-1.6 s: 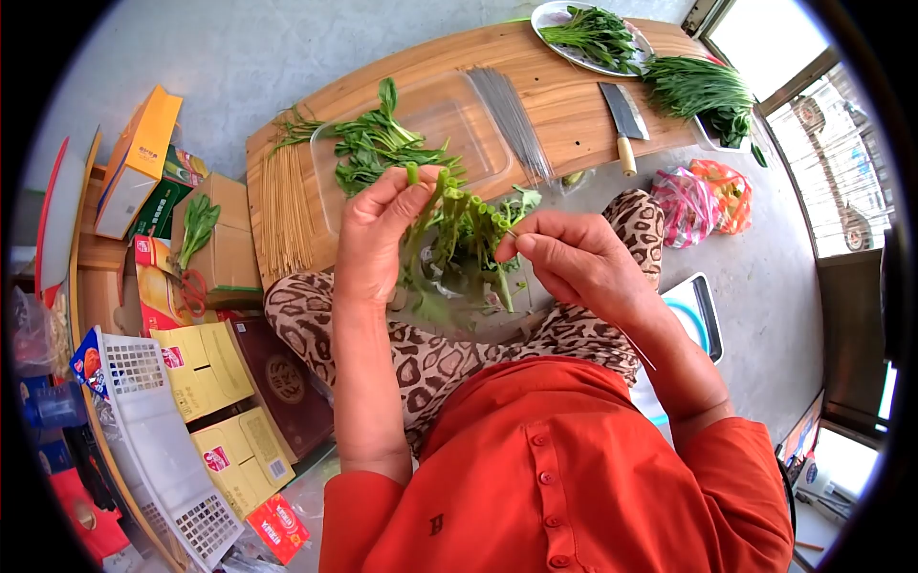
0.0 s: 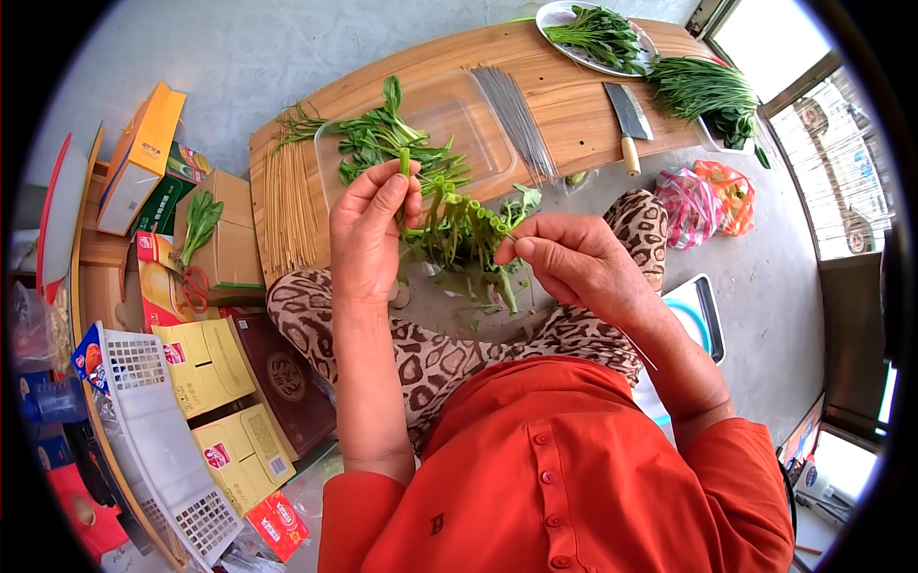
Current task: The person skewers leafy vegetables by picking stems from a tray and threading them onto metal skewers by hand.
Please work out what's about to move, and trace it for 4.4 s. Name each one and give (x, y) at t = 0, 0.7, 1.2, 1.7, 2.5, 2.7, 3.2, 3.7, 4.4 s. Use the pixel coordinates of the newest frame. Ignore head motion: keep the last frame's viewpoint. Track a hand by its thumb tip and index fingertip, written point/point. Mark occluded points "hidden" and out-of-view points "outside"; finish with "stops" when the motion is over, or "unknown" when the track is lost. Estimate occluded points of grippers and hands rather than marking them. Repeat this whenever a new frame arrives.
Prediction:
metal skewer loaded with leafy greens: (475, 226) (474, 237) (474, 240) (470, 253) (524, 250) (554, 239) (568, 222) (557, 222) (503, 226)
single leafy green stem: hidden (408, 199) (430, 214) hidden hidden hidden hidden hidden hidden
small bunch of leafy green stems: hidden hidden hidden hidden hidden hidden (388, 178) (387, 162) (365, 189)
right hand: (521, 242)/(505, 263) (526, 252)/(507, 275) (529, 239)/(511, 268) (542, 251)/(526, 270) (578, 262)/(568, 284) (593, 253)/(582, 272) (611, 236)/(598, 253) (596, 231)/(585, 250) (553, 237)/(541, 259)

